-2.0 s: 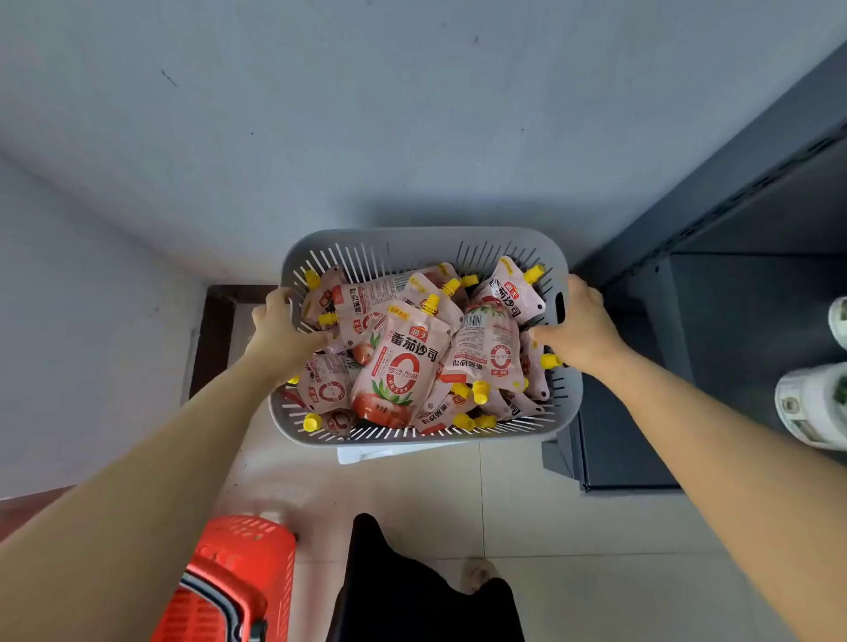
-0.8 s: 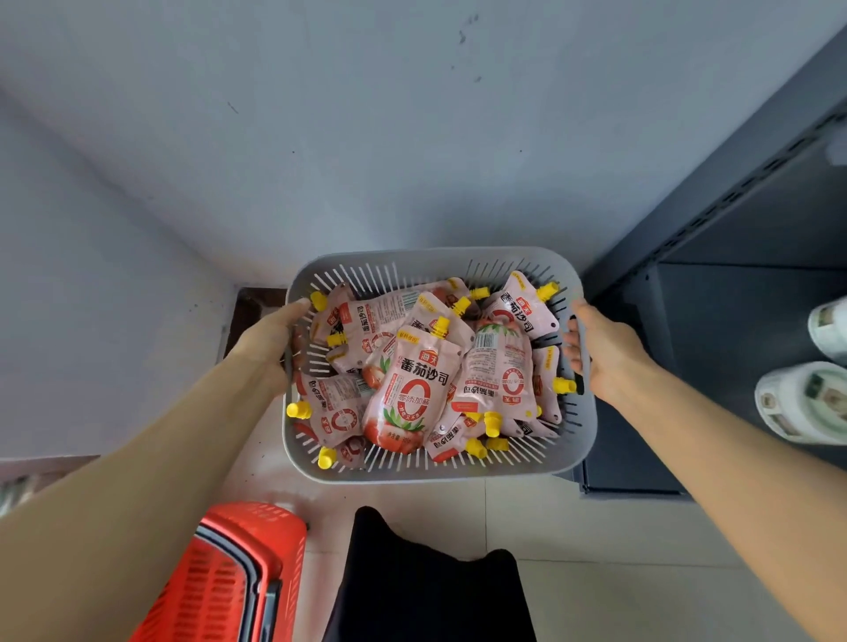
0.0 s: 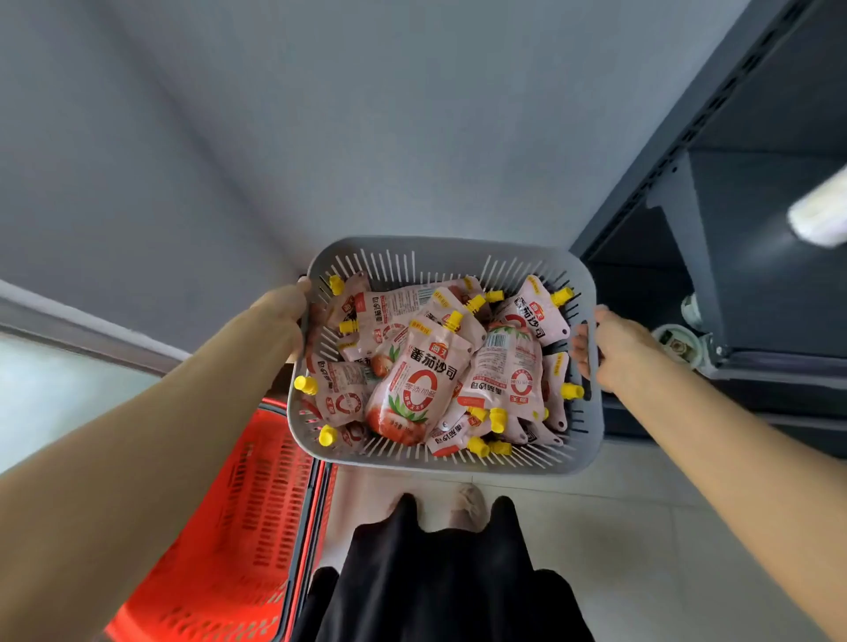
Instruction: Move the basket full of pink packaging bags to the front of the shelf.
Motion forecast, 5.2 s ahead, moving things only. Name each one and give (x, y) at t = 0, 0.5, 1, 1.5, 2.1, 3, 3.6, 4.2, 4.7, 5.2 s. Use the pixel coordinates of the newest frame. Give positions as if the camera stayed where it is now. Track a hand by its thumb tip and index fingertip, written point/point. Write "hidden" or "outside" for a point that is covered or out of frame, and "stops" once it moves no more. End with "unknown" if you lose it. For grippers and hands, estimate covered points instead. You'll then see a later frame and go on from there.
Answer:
gray slotted plastic basket: (446, 356) (480, 470) outside outside outside hidden hidden hidden hidden hidden
left hand: (316, 279)/(324, 306) (362, 330)/(352, 355) (625, 440)/(632, 472) outside outside outside unknown
right hand: (595, 307)/(577, 328) (684, 455)/(655, 484) outside outside outside unknown

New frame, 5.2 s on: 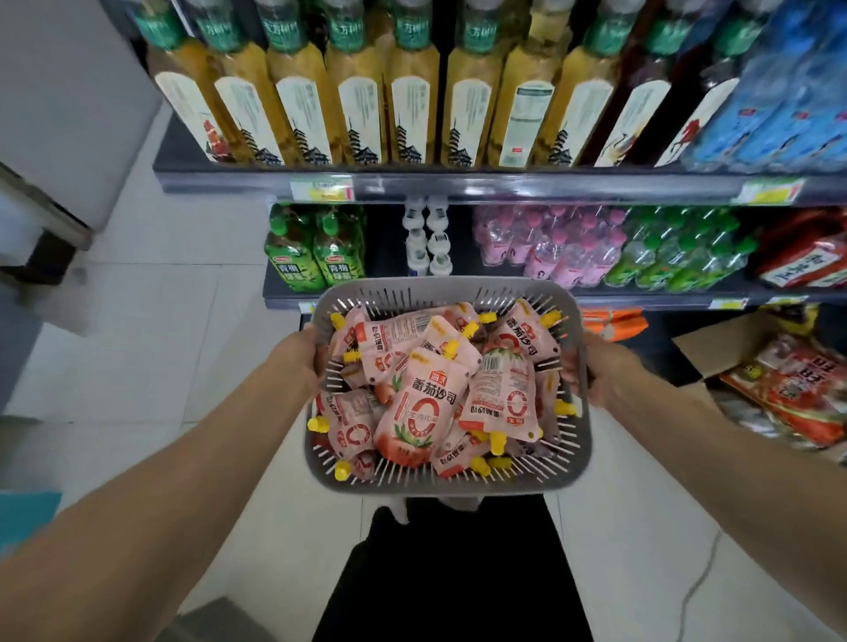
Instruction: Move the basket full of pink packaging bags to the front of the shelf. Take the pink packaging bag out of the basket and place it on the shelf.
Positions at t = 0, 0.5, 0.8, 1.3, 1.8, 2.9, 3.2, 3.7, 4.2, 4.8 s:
gray slotted plastic basket: (449, 387) (442, 332) (443, 316) (442, 308) (446, 315) stops
pink ketchup pouch with yellow cap: (421, 408) (421, 408) (421, 408) (421, 408) (425, 327) (415, 278) (397, 187) outside outside outside
pink ketchup pouch with yellow cap: (502, 393) (502, 393) (502, 393) (502, 393) (479, 318) (493, 262) (507, 141) outside outside outside
left hand: (316, 328)/(325, 340) (343, 308)/(343, 313) (352, 292)/(355, 294) (353, 298)/(359, 293) (406, 315)/(407, 313) (405, 253)/(405, 253) (375, 148)/(376, 151) outside outside outside
right hand: (573, 341)/(569, 348) (537, 297)/(527, 309) (534, 289)/(528, 293) (526, 285)/(521, 292) (500, 341)/(491, 317) (499, 226)/(502, 234) (515, 73)/(526, 117) outside outside outside

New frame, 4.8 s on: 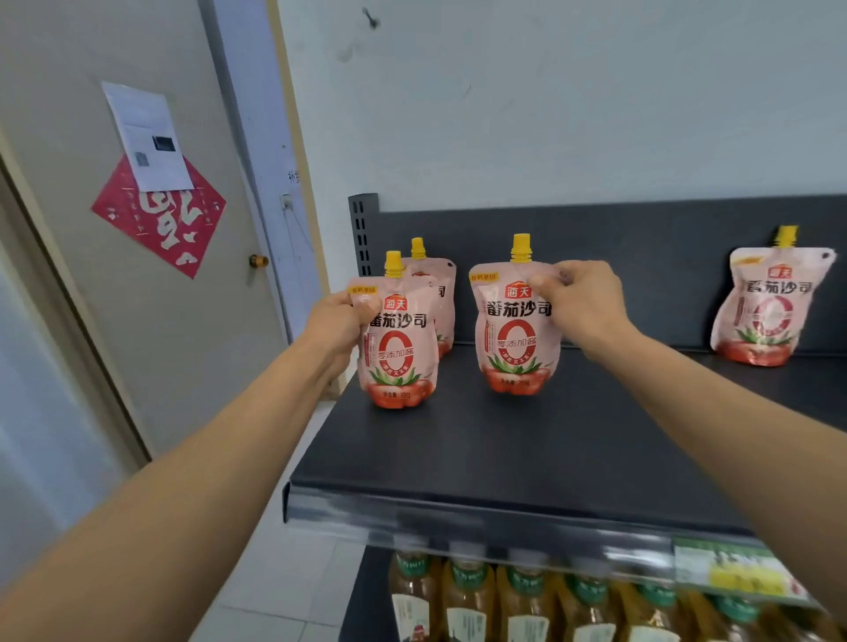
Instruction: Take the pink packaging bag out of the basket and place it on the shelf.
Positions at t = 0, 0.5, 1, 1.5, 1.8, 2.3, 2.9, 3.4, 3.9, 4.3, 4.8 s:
pink ketchup pouch with yellow cap: (396, 342) (415, 326) (416, 326) (416, 281) stops
pink ketchup pouch with yellow cap: (516, 327) (519, 317) (489, 331) (408, 358) (405, 356) (416, 361) stops
left hand: (377, 305)/(387, 300) (400, 295)/(407, 290) (383, 295)/(379, 286) (353, 312)/(353, 304) (346, 337)/(349, 327) (458, 439)/(456, 426) outside outside outside outside outside
right hand: (533, 272)/(530, 289) (536, 265)/(533, 274) (504, 277)/(499, 289) (421, 302)/(415, 317) (421, 302)/(420, 319) (514, 367)/(508, 349) outside outside outside outside outside

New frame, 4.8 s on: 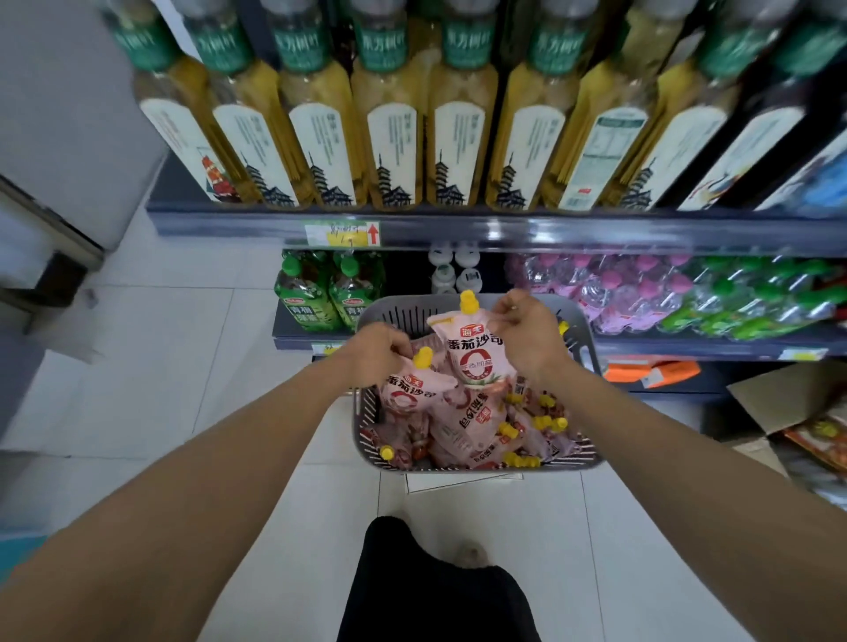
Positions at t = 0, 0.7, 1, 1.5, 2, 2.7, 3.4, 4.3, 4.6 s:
pink ketchup pouch with yellow cap: (412, 398) hidden hidden hidden hidden outside outside outside outside
pink ketchup pouch with yellow cap: (475, 351) hidden hidden hidden hidden outside outside outside outside
left hand: (405, 367)/(408, 367) outside unknown

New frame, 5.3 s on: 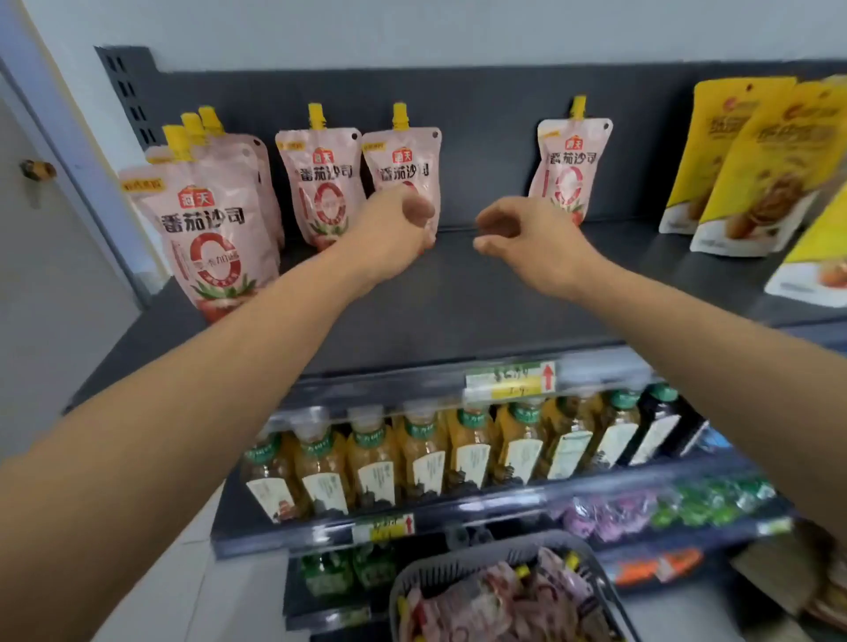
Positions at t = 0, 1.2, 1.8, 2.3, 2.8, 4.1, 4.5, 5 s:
pink ketchup pouch with yellow cap: (470, 602) (470, 602) (465, 629) (466, 622) (483, 622) (439, 466) (370, 303) (353, 270)
pink ketchup pouch with yellow cap: (559, 578) (559, 578) (555, 603) (551, 605) (556, 609) (600, 412) (529, 270) (454, 255)
left hand: (432, 236)/(430, 209) outside/(490, 641) outside/(457, 628) outside/(452, 628) outside/(467, 630) (508, 487)/(527, 459) (407, 225)/(413, 174) (351, 190)/(351, 167)
right hand: (477, 238)/(475, 219) (618, 620)/(612, 614) (586, 621)/(587, 615) (582, 622)/(583, 616) (578, 603)/(570, 600) (765, 390)/(707, 366) (648, 196)/(624, 190) (497, 188)/(477, 191)

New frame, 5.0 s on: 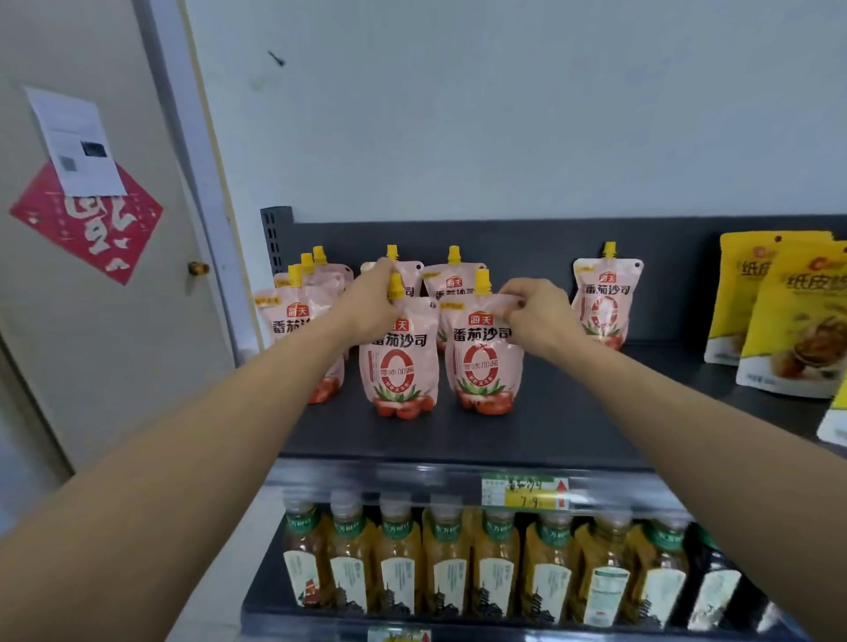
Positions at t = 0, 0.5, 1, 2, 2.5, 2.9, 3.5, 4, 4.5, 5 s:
pink ketchup pouch with yellow cap: (400, 357) (399, 354) (397, 341) (397, 331) (397, 327) (389, 328) (389, 328) hidden hidden hidden
pink ketchup pouch with yellow cap: (483, 353) (483, 350) (472, 340) (458, 331) (458, 328) (449, 330) (449, 330) hidden hidden hidden
left hand: (397, 302)/(399, 286) (402, 345)/(386, 309) (404, 360)/(387, 338) (390, 347)/(372, 328) (386, 348)/(374, 336) (414, 365)/(399, 341) outside outside outside outside
right hand: (509, 306)/(492, 307) (490, 366)/(486, 344) (480, 359)/(480, 335) (458, 347)/(462, 326) (463, 341)/(476, 324) (461, 339)/(467, 319) outside outside outside outside

